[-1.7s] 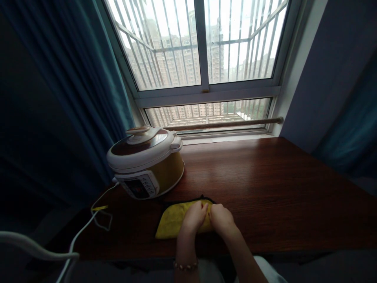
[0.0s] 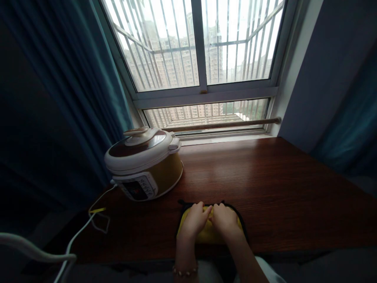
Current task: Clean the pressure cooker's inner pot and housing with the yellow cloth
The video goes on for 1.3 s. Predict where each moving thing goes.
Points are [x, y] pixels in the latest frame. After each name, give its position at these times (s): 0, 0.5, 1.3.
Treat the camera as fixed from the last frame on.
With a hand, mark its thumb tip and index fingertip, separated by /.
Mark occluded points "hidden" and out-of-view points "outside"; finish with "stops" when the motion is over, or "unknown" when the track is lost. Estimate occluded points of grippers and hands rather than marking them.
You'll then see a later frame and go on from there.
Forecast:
yellow cloth with black trim: [210, 224] [220, 222] [222, 223]
left hand: [210, 206]/[207, 211] [216, 207]/[216, 211] [214, 207]/[211, 208]
right hand: [213, 217]/[215, 212] [220, 207]/[219, 206] [220, 206]/[223, 207]

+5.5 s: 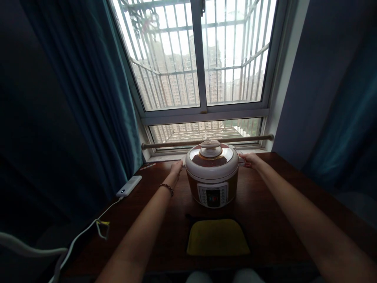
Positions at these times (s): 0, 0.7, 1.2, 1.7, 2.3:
left hand: [183, 159]/[182, 160] [183, 162]/[182, 163] [183, 162]/[183, 164] [181, 152]/[180, 153] [221, 142]/[213, 144]

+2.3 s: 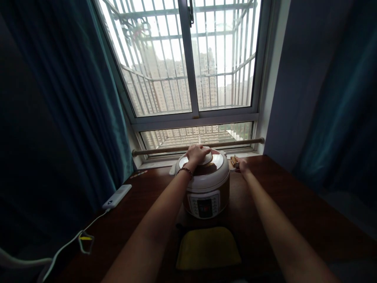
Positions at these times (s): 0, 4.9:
round white-rimmed cooker lid: [203, 167] [128, 226]
left hand: [211, 149]/[204, 150] [110, 251]/[117, 248]
right hand: [235, 156]/[234, 160] [150, 234]/[147, 241]

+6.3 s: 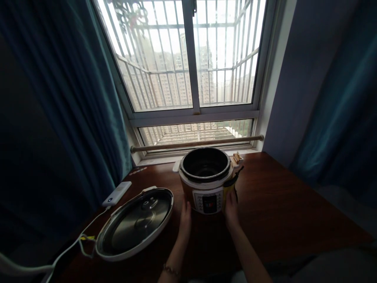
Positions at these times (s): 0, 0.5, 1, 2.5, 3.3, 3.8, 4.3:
yellow cloth with black trim: hidden hidden [236, 167] [230, 151] [283, 208] [259, 248] [253, 241]
gold and white pressure cooker housing: [207, 187] [207, 183] [209, 179] [208, 184] stops
dark inner pot: [206, 165] [206, 162] [207, 160] [207, 153] [230, 203] [225, 245] [223, 244]
left hand: [189, 201]/[184, 194] [188, 195]/[186, 189] [190, 193]/[189, 188] [186, 149]/[183, 153] [180, 191]/[175, 201] [189, 245]/[182, 257] [190, 246]/[181, 260]

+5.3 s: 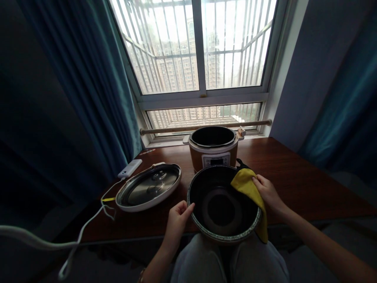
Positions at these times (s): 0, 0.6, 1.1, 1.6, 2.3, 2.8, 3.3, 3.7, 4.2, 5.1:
yellow cloth with black trim: [251, 193] [228, 154] [225, 146] [234, 159] [252, 185] [251, 181] [251, 184] [223, 198] [234, 200] [219, 162]
dark inner pot: [224, 204] [223, 204] [223, 204] [223, 204] [225, 192] [225, 187] [224, 187] [223, 184] stops
left hand: [194, 204]/[185, 215] [197, 158]/[191, 152] [200, 152]/[200, 146] [189, 188]/[188, 183] [196, 189]/[197, 184] [198, 182]/[198, 176] [196, 182]/[184, 173] [204, 188]/[192, 176] [204, 188]/[191, 177] [204, 191]/[195, 178]
right hand: [251, 179]/[252, 185] [230, 154]/[231, 152] [226, 144]/[229, 142] unknown

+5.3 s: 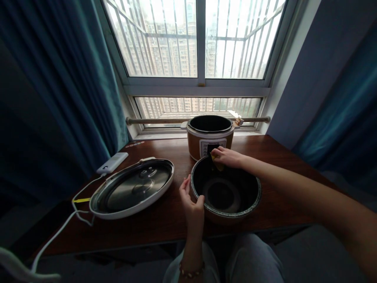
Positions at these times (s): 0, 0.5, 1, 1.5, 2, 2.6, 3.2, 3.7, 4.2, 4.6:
yellow cloth with black trim: [217, 161] [247, 182] [240, 199] [236, 209] [255, 210] [204, 184] [220, 167] [212, 164] [203, 190] [242, 206]
left hand: [201, 195]/[189, 180] [201, 195]/[189, 181] [190, 191]/[177, 180] [226, 207]/[232, 193] [257, 219]/[254, 210] [201, 184]/[201, 188] [216, 158]/[225, 156] [208, 168]/[208, 174] [205, 197]/[204, 198] [237, 213]/[252, 215]
right hand: [220, 161]/[217, 164] [248, 179]/[250, 184] [236, 187]/[233, 192] [233, 214]/[224, 211] [257, 188]/[259, 175] stops

